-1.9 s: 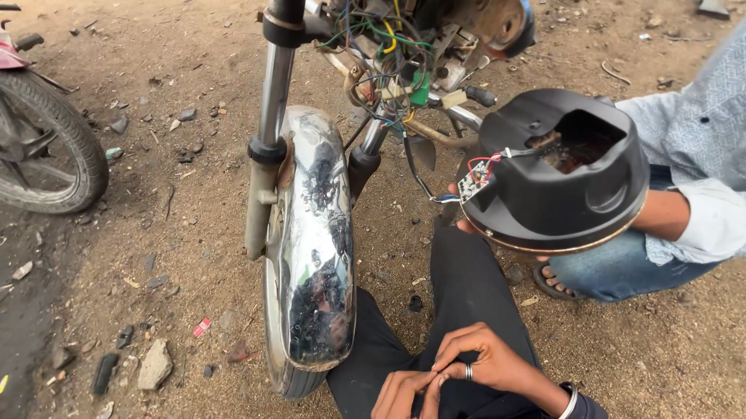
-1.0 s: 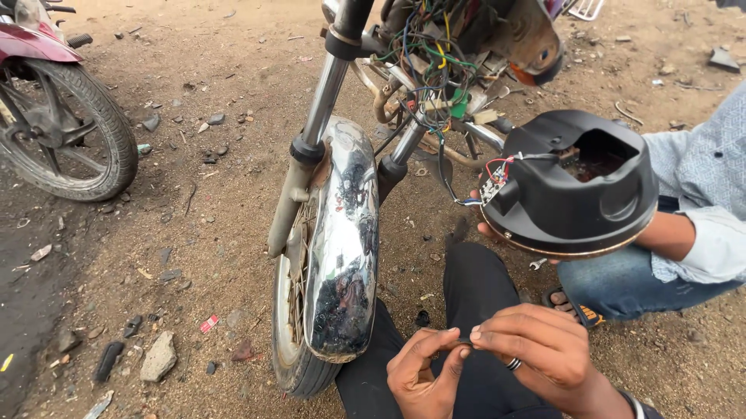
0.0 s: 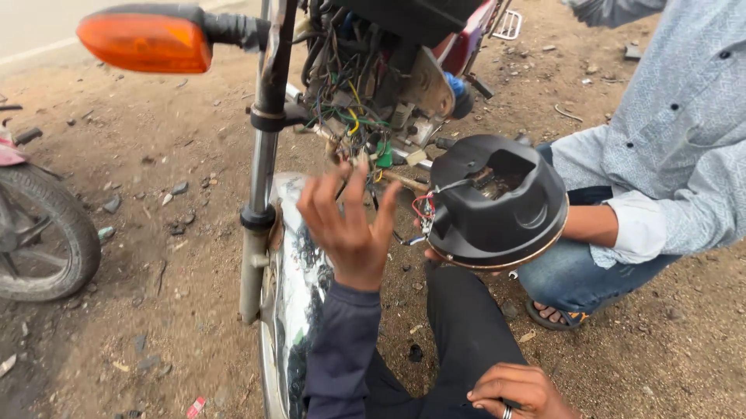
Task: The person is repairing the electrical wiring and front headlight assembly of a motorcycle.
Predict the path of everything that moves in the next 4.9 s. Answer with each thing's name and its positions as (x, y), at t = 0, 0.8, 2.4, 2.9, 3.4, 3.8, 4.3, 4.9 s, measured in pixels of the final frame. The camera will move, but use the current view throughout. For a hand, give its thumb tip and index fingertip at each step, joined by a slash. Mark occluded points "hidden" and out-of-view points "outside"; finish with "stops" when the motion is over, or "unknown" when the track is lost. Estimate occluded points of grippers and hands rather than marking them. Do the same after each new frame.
black electrical tape strip: hidden (599, 158) hidden hidden (661, 205) hidden hidden hidden
green and yellow wire lead: (373, 178) (373, 178) (365, 202) (354, 209) (350, 212) (344, 209) (345, 209) (337, 210)
black headlight housing: (497, 203) (485, 185) (486, 210) stops
left hand: (398, 184)/(362, 165) (490, 247)/(503, 235) (360, 208)/(342, 196) (342, 221)/(334, 207) (332, 216)/(334, 213) (330, 209)/(326, 218) (336, 220)/(334, 220) (330, 213)/(327, 226)
right hand: (478, 405)/(478, 396) (600, 151)/(597, 140) unknown

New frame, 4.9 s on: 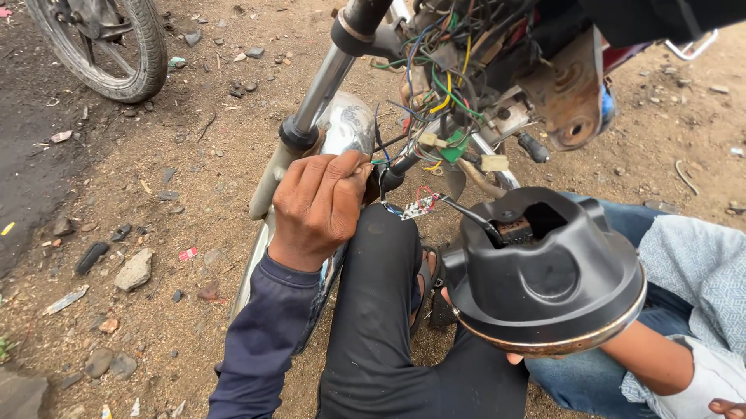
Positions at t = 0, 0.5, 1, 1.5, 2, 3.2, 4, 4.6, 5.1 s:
black electrical tape strip: hidden hidden outside outside hidden hidden (462, 370) (411, 193) (448, 190)
green and yellow wire lead: (379, 162) (379, 163) (366, 158) (354, 165) (378, 175) (394, 160) (393, 172) (372, 161) (388, 173)
left hand: (367, 165)/(354, 177) (365, 166)/(359, 165) (351, 152)/(343, 161) (341, 159)/(331, 174) (368, 174)/(356, 174) (378, 160)/(376, 146) (380, 176)/(390, 187) (365, 173)/(359, 163) (381, 187)/(373, 176)
right hand: (547, 250)/(506, 229) (561, 257)/(526, 223) outside outside (676, 418)/(658, 416) outside (470, 397)/(472, 385) (435, 217)/(433, 205) (404, 198)/(438, 168)

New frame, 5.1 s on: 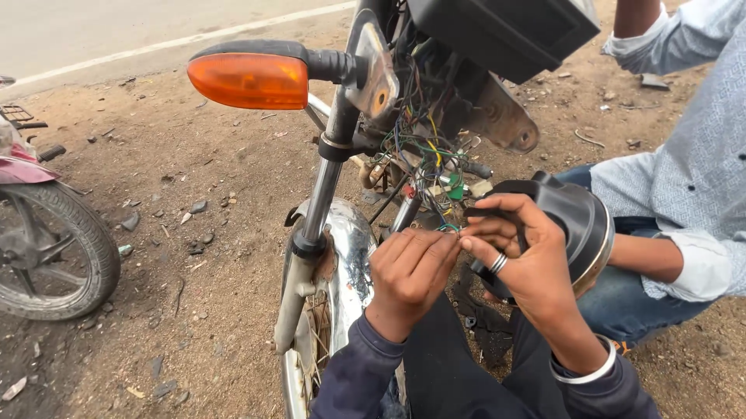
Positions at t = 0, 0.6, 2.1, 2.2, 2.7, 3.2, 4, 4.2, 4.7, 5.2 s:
black electrical tape strip: (501, 218) (458, 210) (466, 194) (465, 197) (462, 198) (486, 187) (484, 200) (483, 203) (482, 212) (484, 212)
green and yellow wire lead: (452, 228) (449, 218) (447, 199) (449, 201) (445, 203) (461, 213) (451, 213) (453, 221) (440, 217) (440, 216)
left hand: (459, 240)/(453, 234) (453, 233)/(448, 224) (446, 210)/(441, 202) (446, 212)/(443, 203) (445, 210)/(442, 215) (453, 224)/(452, 210) (440, 221)/(436, 211) (442, 228)/(438, 216) (427, 228)/(426, 207) (435, 226)/(425, 210)
right hand: (471, 241)/(482, 206) (457, 225)/(453, 196) (459, 201)/(475, 180) (459, 202)/(475, 182) (460, 209)/(466, 185) (474, 207)/(484, 172) (490, 214)/(492, 193) (494, 239)/(492, 229) (471, 225)/(478, 195) (464, 216)/(472, 192)

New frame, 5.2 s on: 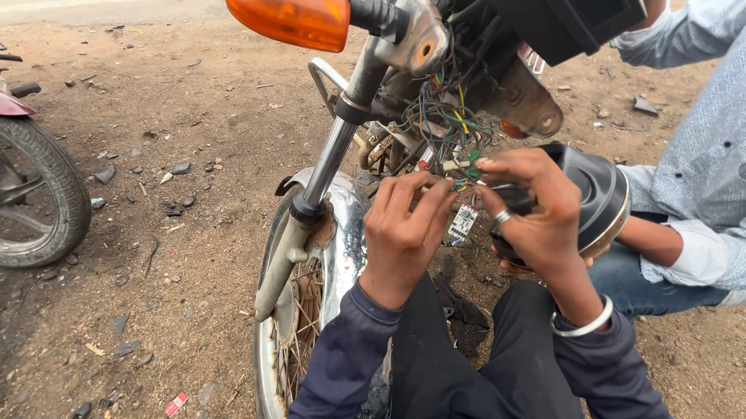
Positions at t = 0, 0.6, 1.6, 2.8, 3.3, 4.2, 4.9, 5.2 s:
black electrical tape strip: (501, 187) (498, 183) (498, 183) (491, 207) (474, 219) (484, 231) (491, 237) (515, 233)
green and yellow wire lead: (459, 184) (466, 192) (459, 197) (475, 206) (470, 205) (465, 209) stops
left hand: (451, 195)/(446, 175) (456, 195)/(460, 187) (450, 205)/(452, 193) (474, 214)/(467, 206) (465, 213)/(461, 209) (454, 216)/(457, 208) (461, 224)/(464, 210) (460, 221)/(452, 211)
right hand: (479, 190)/(493, 166) (487, 208)/(477, 193) (488, 222)/(463, 201) (512, 225)/(492, 206) (507, 269)/(548, 207) (514, 248)/(495, 243) (514, 256)/(501, 245) (500, 228)/(499, 203)

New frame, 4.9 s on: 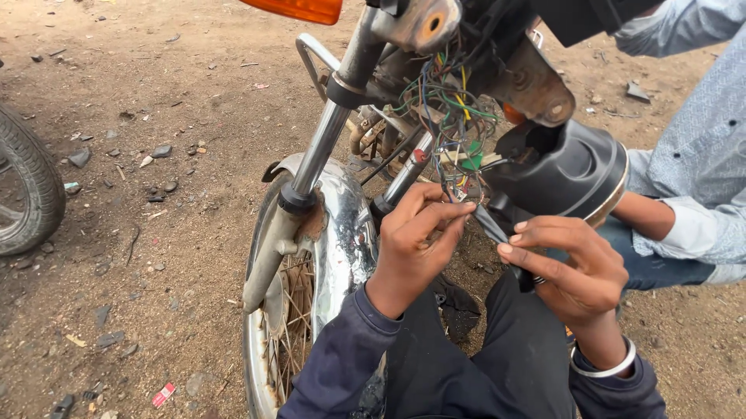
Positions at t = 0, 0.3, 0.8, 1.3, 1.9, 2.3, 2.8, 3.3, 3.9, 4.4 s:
black electrical tape strip: (497, 233) (524, 230) (464, 148) (456, 171) (480, 211) (480, 227) (481, 222) (495, 216) (502, 230) (444, 178)
green and yellow wire lead: (473, 204) (469, 207) (447, 184) (458, 190) (471, 197) (465, 197) (473, 193) (478, 198) (480, 199) (456, 193)
left hand: (465, 219)/(468, 204) (463, 216)/(456, 205) (440, 190)/(433, 176) (442, 196)/(440, 182) (463, 210)/(458, 201) (459, 207)/(459, 202) (468, 207)/(462, 201) (471, 214)/(469, 200) (475, 221)/(475, 204) (440, 195)/(429, 194)
right hand: (520, 253)/(507, 242) (507, 225)/(508, 198) (470, 135)/(462, 105) (461, 140)/(460, 114) (458, 225)/(478, 197) (487, 257)/(510, 228) (459, 258)/(494, 192) (514, 236)/(521, 216) (527, 249)/(540, 235) (485, 150)/(452, 137)

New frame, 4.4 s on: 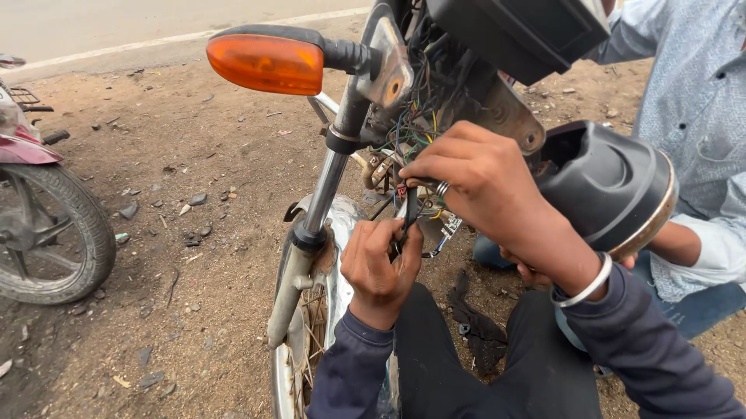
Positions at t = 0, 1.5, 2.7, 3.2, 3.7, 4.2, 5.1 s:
black electrical tape strip: (411, 205) (445, 230) (432, 225) (396, 217) (394, 210) (414, 204) (429, 223)
green and yellow wire lead: (424, 216) (434, 217) (426, 219) (409, 221) (417, 221) (425, 220) (428, 216)
left hand: (412, 219)/(400, 219) (423, 226)/(426, 234) (423, 232)/(421, 223) (419, 233)/(400, 235) (402, 220)/(399, 206) (417, 229)/(412, 223) (413, 224)/(416, 228)
right hand: (445, 178)/(411, 169) (452, 239)/(471, 213) (470, 230)/(444, 209) (411, 208)/(404, 197) (409, 201)/(402, 185) (434, 241)/(445, 207) (440, 234)/(444, 223)

